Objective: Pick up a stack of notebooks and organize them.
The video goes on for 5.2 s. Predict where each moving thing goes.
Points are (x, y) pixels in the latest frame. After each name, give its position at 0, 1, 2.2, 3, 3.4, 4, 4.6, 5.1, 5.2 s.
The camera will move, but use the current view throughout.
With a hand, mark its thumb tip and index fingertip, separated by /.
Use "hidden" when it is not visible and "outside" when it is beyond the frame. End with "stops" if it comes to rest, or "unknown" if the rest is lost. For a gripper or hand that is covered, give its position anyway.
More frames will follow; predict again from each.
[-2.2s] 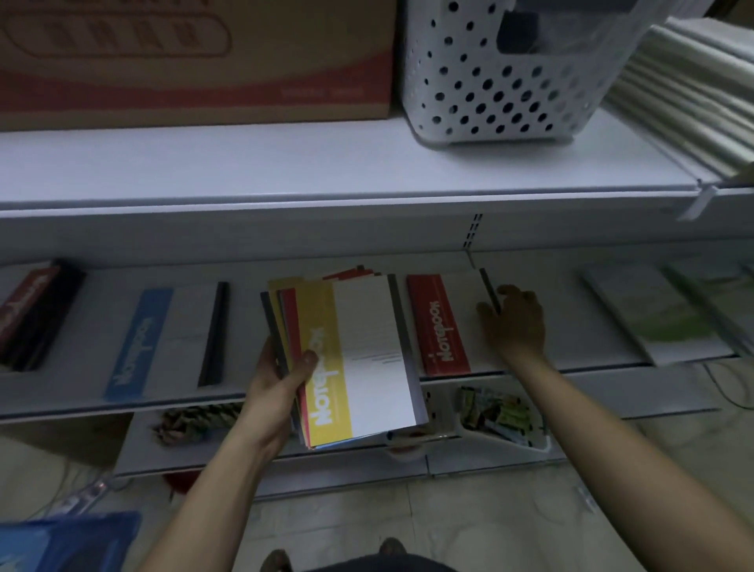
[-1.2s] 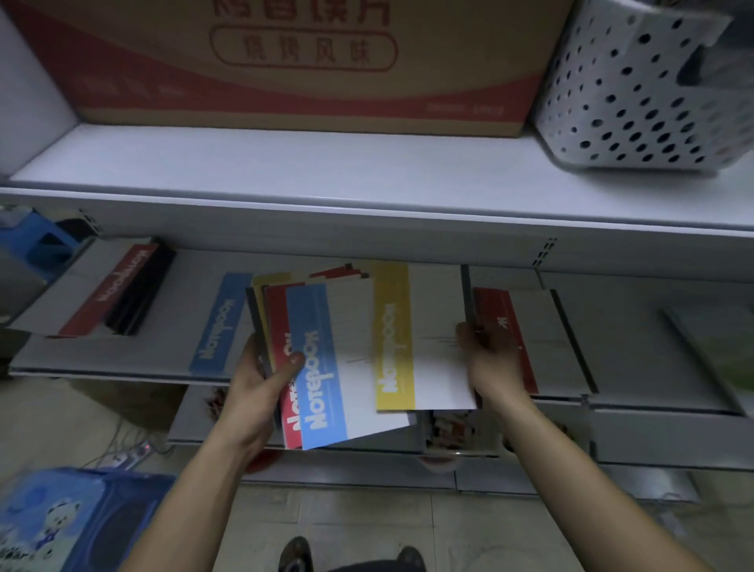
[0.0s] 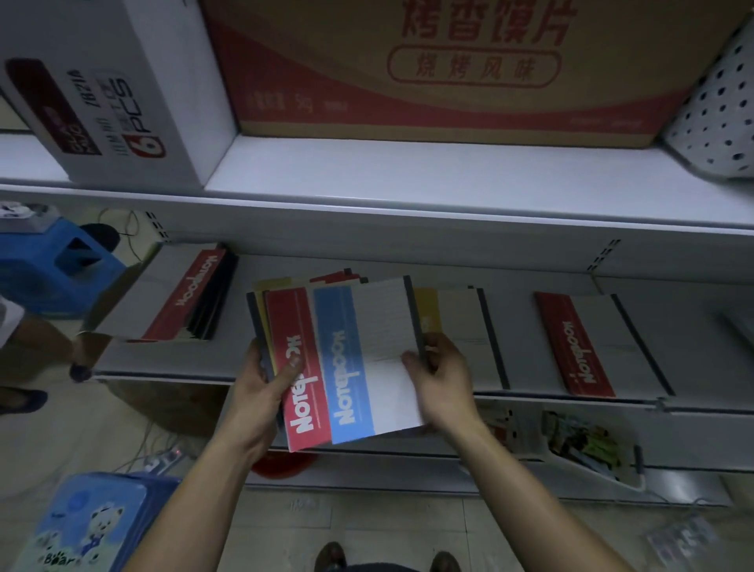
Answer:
stack of notebooks: (324, 360) (226, 381) (514, 363) (486, 373) (365, 365) (340, 357) (234, 377) (190, 394) (202, 392)
blue and white notebook: (370, 360) (319, 332) (357, 334) (357, 334) hidden hidden hidden hidden hidden
red and white notebook: (297, 368) (248, 382) (597, 347) stops
yellow and white notebook: hidden hidden (523, 369) (514, 370) (479, 332) (445, 339) stops
blue and white notebook: hidden hidden hidden (437, 381) (365, 370) (350, 363) (322, 339) (327, 331) (326, 331)
red and white notebook: hidden hidden hidden hidden hidden hidden (252, 377) (216, 390) (226, 388)
left hand: (303, 357)/(286, 334) (200, 386)/(191, 367) (486, 352)/(474, 328) (451, 360)/(441, 338) (331, 358)/(324, 341) (310, 347)/(300, 328) (200, 370)/(197, 350) (143, 391)/(135, 369) (157, 387)/(150, 365)
right hand: (406, 353)/(412, 340) (334, 326)/(348, 316) (650, 338)/(646, 327) (537, 349)/(545, 340) (499, 316)/(502, 313) (460, 320)/(469, 313) (355, 323)/(356, 322) (351, 315)/(361, 316) (348, 316)/(359, 317)

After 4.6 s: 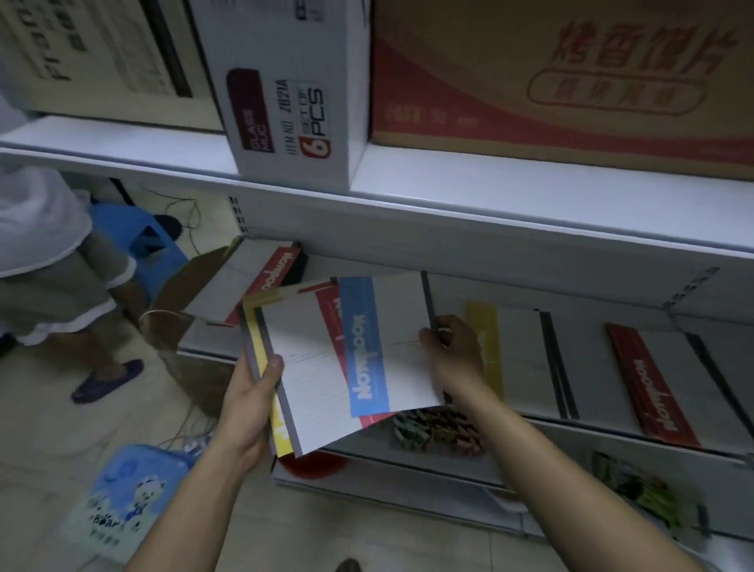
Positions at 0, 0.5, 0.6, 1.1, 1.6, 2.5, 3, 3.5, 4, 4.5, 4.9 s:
stack of notebooks: (309, 368) (269, 379) (279, 378) (412, 369) (528, 389) (582, 355) (633, 371) (577, 363) (611, 392) (499, 380) (419, 372)
red and white notebook: (318, 372) (285, 379) (295, 378) (426, 377) (627, 408) (648, 389) (662, 412) (688, 387) stops
yellow and white notebook: hidden hidden hidden hidden (546, 394) (607, 350) (663, 340) (607, 369) (653, 402) (564, 385) (536, 359)
blue and white notebook: hidden hidden hidden hidden hidden hidden hidden hidden hidden (482, 388) (428, 378)
left hand: (280, 358)/(278, 339) (230, 370)/(224, 349) (242, 368)/(237, 347) (385, 348)/(373, 324) (512, 368)/(498, 339) (571, 358)/(566, 350) (612, 372)/(617, 349) (562, 354)/(549, 330) (594, 373)/(573, 351) (479, 368)/(454, 343) (387, 362)/(377, 344)
right hand: (425, 331)/(426, 329) (418, 322)/(426, 325) (415, 323)/(425, 325) (465, 353)/(474, 353) (685, 393)/(689, 386) (699, 400)/(715, 395) (744, 363)/(728, 336) (753, 420)/outside (675, 405)/(682, 397) (596, 388)/(591, 397) (567, 362)/(566, 375)

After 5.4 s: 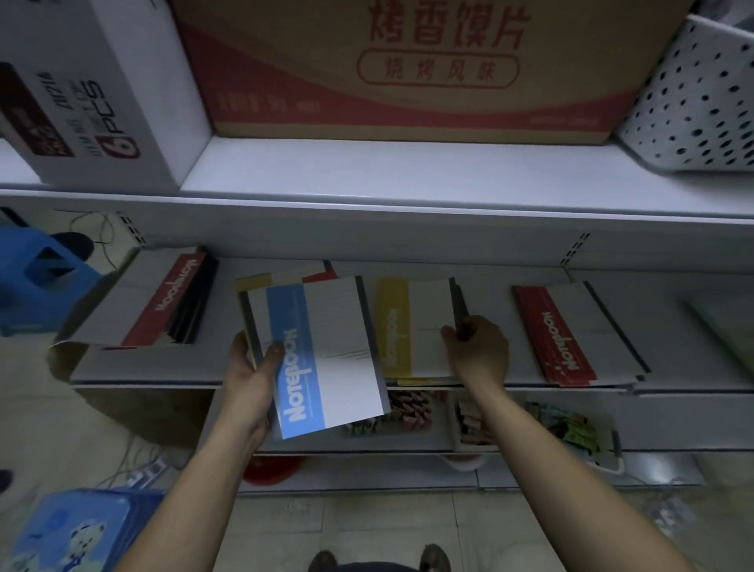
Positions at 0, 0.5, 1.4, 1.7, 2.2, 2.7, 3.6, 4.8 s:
stack of notebooks: (313, 354) (251, 367) (234, 369) (293, 343) (466, 340) (463, 344) (467, 345) hidden
blue and white notebook: (326, 356) (316, 367) (317, 323) (317, 323) (317, 323) (317, 323) (317, 323) hidden
red and white notebook: hidden (251, 369) (273, 370) (363, 351) (480, 424) (556, 336) (566, 321) (566, 321)
yellow and white notebook: hidden hidden (179, 331) (288, 325) (470, 329) (463, 344) (499, 381) (419, 327)
blue and white notebook: hidden hidden hidden hidden hidden hidden (454, 320) (292, 342)
left hand: (280, 344)/(267, 328) (233, 355)/(225, 338) (226, 368)/(213, 354) (308, 353)/(287, 328) (469, 367)/(453, 337) (447, 333)/(422, 312) (483, 373)/(459, 342) (276, 346)/(264, 333)
right hand: (446, 326)/(457, 331) (352, 356)/(356, 352) (292, 343)/(302, 334) (383, 349)/(402, 340) (505, 380)/(499, 350) (614, 323)/(614, 327) (532, 323)/(536, 280) (451, 314)/(459, 319)

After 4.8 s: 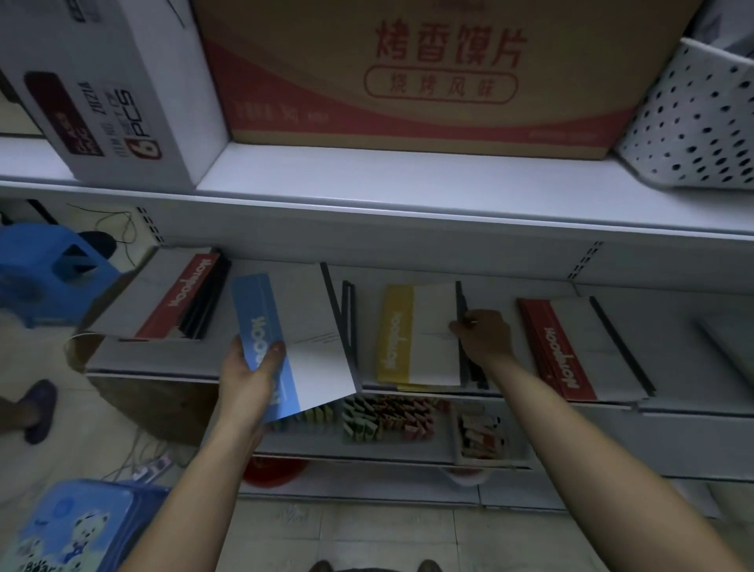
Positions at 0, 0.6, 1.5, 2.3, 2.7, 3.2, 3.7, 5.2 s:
stack of notebooks: (163, 295) (163, 295) (163, 295) (181, 299) (131, 332) (146, 345) (368, 415) (464, 372)
yellow and white notebook: (422, 334) (403, 330) stops
blue and white notebook: (296, 341) (306, 348) (308, 331) stops
red and white notebook: (153, 292) (153, 292) (153, 292) (166, 296) (103, 328) (93, 341) (357, 428) (641, 364)
yellow and white notebook: hidden hidden hidden hidden hidden hidden (293, 481) (498, 374)
left hand: (280, 344)/(270, 331) (264, 348)/(269, 328) (135, 359)/(147, 350) (130, 287)/(141, 300) (77, 320)/(80, 322) (62, 344)/(86, 318) (313, 407)/(331, 388) (475, 352)/(467, 347)
right hand: (454, 323)/(462, 328) (346, 334)/(347, 327) (308, 314)/(312, 310) (164, 298)/(162, 296) (112, 332)/(124, 313) (133, 350)/(148, 329) (431, 438)/(427, 431) (660, 372)/(654, 369)

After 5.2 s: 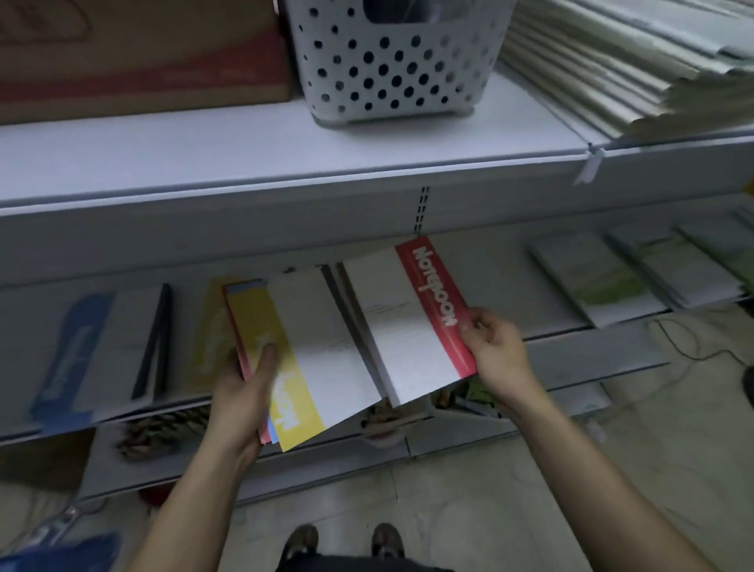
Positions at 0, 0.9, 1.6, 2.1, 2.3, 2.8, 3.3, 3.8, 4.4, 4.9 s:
stack of notebooks: (304, 356) (309, 345) (337, 351) (364, 363) (352, 359) (333, 355) (317, 365) (249, 392) (51, 410) (63, 405)
red and white notebook: (408, 321) (440, 302) (475, 293) (475, 293) (475, 293) (475, 293) hidden hidden hidden hidden
red and white notebook: hidden (322, 336) (353, 336) (381, 296) (384, 292) (429, 284) (417, 305) (428, 304) stops
yellow and white notebook: (309, 357) (244, 347) (288, 340) (356, 367) (348, 361) (331, 356) (318, 363) (283, 387) (272, 308) (238, 331)
blue and white notebook: hidden hidden hidden hidden hidden hidden hidden (175, 370) (84, 402) (102, 396)
left hand: (274, 341)/(273, 336) (274, 343)/(268, 336) (311, 344)/(303, 332) (336, 343)/(325, 327) (313, 339)/(310, 327) (297, 351)/(294, 340) (286, 366)/(271, 348) (215, 390)/(216, 375) (24, 415)/(55, 397) (55, 412)/(54, 392)
right hand: (456, 317)/(452, 315) (473, 307)/(479, 311) (365, 344)/(387, 308) (415, 357)/(396, 327) (461, 298)/(433, 291) (456, 268)/(456, 246) (433, 283)/(445, 264) (313, 360)/(318, 358) (286, 300)/(290, 301) (205, 328)/(213, 335)

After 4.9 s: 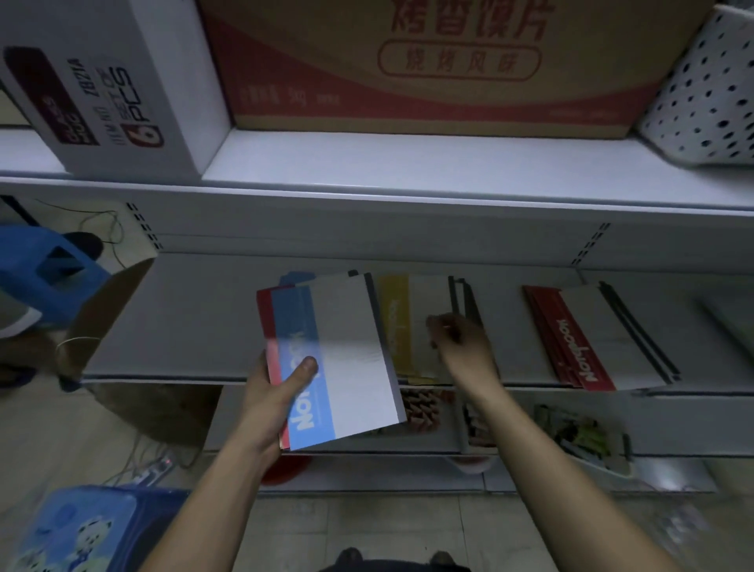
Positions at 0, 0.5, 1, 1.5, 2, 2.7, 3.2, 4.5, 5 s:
stack of notebooks: (332, 360) (272, 393) (188, 374) (236, 355) (381, 356) (497, 348) (423, 354) (317, 374) (155, 368)
blue and white notebook: (338, 360) (355, 366) (318, 317) (312, 306) (312, 306) (312, 306) (312, 306) (312, 306) hidden
red and white notebook: (269, 336) (266, 394) (206, 374) (265, 358) (445, 371) (576, 340) (592, 339) stops
yellow and white notebook: hidden hidden hidden (190, 319) (373, 354) (495, 349) (479, 343) (434, 313) (434, 313)
blue and white notebook: hidden hidden hidden hidden (360, 304) (448, 305) (414, 353) (375, 346) (309, 316)
left hand: (315, 365)/(304, 348) (258, 393)/(258, 384) (149, 377)/(162, 370) (187, 335)/(211, 336) (367, 327)/(376, 326) (466, 324)/(451, 317) (414, 334)/(398, 319) (305, 363)/(312, 358) (110, 366)/(121, 364)
right hand: (430, 318)/(428, 326) (393, 349)/(394, 349) (348, 299)/(358, 301) (259, 339)/(276, 325) (491, 365)/(485, 375) (638, 324)/(657, 317) (517, 329)/(524, 346) (408, 326)/(413, 322) (333, 298)/(343, 298)

